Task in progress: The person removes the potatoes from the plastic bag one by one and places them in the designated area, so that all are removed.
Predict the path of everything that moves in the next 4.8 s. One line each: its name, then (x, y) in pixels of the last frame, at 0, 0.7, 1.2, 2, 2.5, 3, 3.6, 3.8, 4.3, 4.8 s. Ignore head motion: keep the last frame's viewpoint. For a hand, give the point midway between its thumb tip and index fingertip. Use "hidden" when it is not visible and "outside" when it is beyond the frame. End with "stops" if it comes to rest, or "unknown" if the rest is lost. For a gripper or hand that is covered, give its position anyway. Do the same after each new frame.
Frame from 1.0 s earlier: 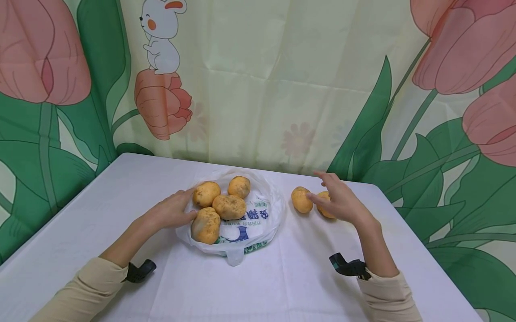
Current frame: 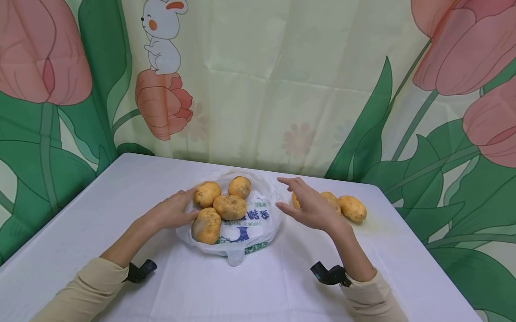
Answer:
oblong speckled potato: (230, 207) (230, 207) (230, 207) (229, 208) (230, 207) (232, 207) (238, 206) (241, 206) (250, 208) (263, 209)
right hand: (280, 193) (253, 200) (241, 207) (229, 209) (231, 210) (232, 211) (237, 209) (241, 210) (250, 212) (262, 212)

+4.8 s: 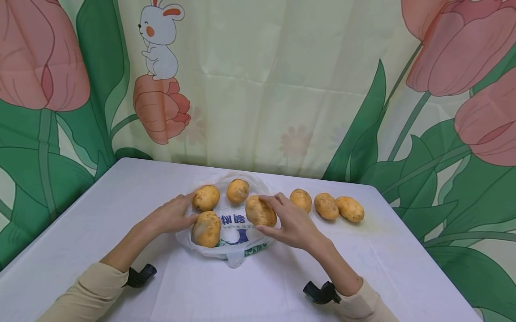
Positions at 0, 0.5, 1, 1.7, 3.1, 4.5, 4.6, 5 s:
oblong speckled potato: (260, 211) (276, 210) (291, 212) (295, 224) (293, 228) stops
right hand: (260, 214) (276, 211) (291, 212) (297, 222) (291, 218) (233, 222) (229, 222) (214, 226)

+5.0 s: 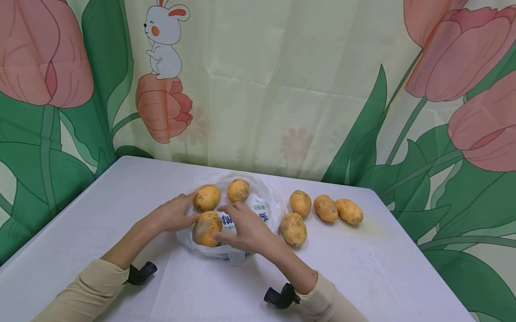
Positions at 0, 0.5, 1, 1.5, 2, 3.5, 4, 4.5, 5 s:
potato with a gray patch: (207, 228) (208, 229) (207, 229) (208, 228) (216, 223) (258, 207) (274, 207) (292, 207) (306, 209)
right hand: (217, 224) (208, 229) (209, 229) (208, 228) (216, 222) (260, 208) (277, 209) (296, 208) (311, 210)

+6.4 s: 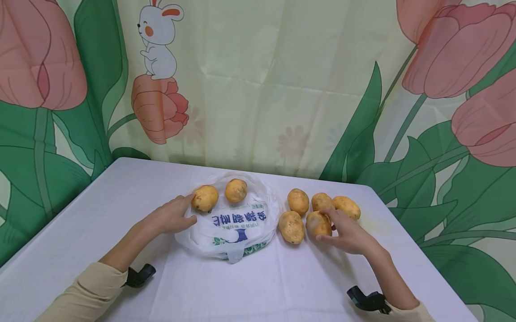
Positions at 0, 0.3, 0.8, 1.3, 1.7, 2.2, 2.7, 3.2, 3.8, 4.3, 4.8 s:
right hand: (321, 227) (322, 229) (321, 229) (321, 229) (324, 226) (311, 211) (284, 205) (264, 200) (250, 197) (243, 193) (238, 190)

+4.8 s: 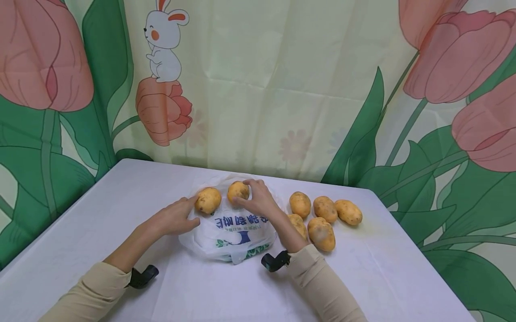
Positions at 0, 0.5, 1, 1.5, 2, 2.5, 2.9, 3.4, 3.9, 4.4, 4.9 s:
rounded yellow potato: (238, 193) (238, 193) (238, 193) (237, 193) (239, 195) (241, 194) (244, 193) (246, 193) (257, 201) (268, 206) (276, 209)
right hand: (240, 191) (240, 190) (238, 192) (238, 193) (239, 195) (242, 195) (245, 194) (248, 195) (260, 205) (272, 209) (281, 213)

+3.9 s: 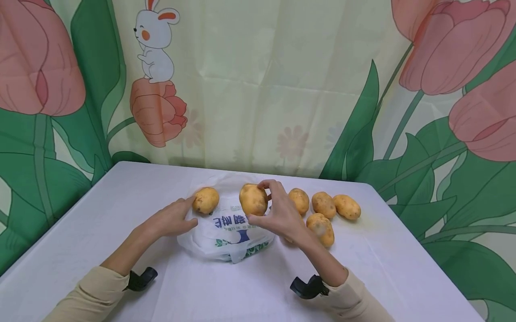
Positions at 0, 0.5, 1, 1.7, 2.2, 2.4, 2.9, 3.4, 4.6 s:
rounded yellow potato: (253, 199) (265, 204) (273, 207) (295, 206) (310, 206) (316, 207) (331, 209) (344, 215) (346, 231)
right hand: (256, 203) (269, 207) (278, 210) (300, 210) (315, 210) (322, 210) (337, 211) (350, 216) (350, 232)

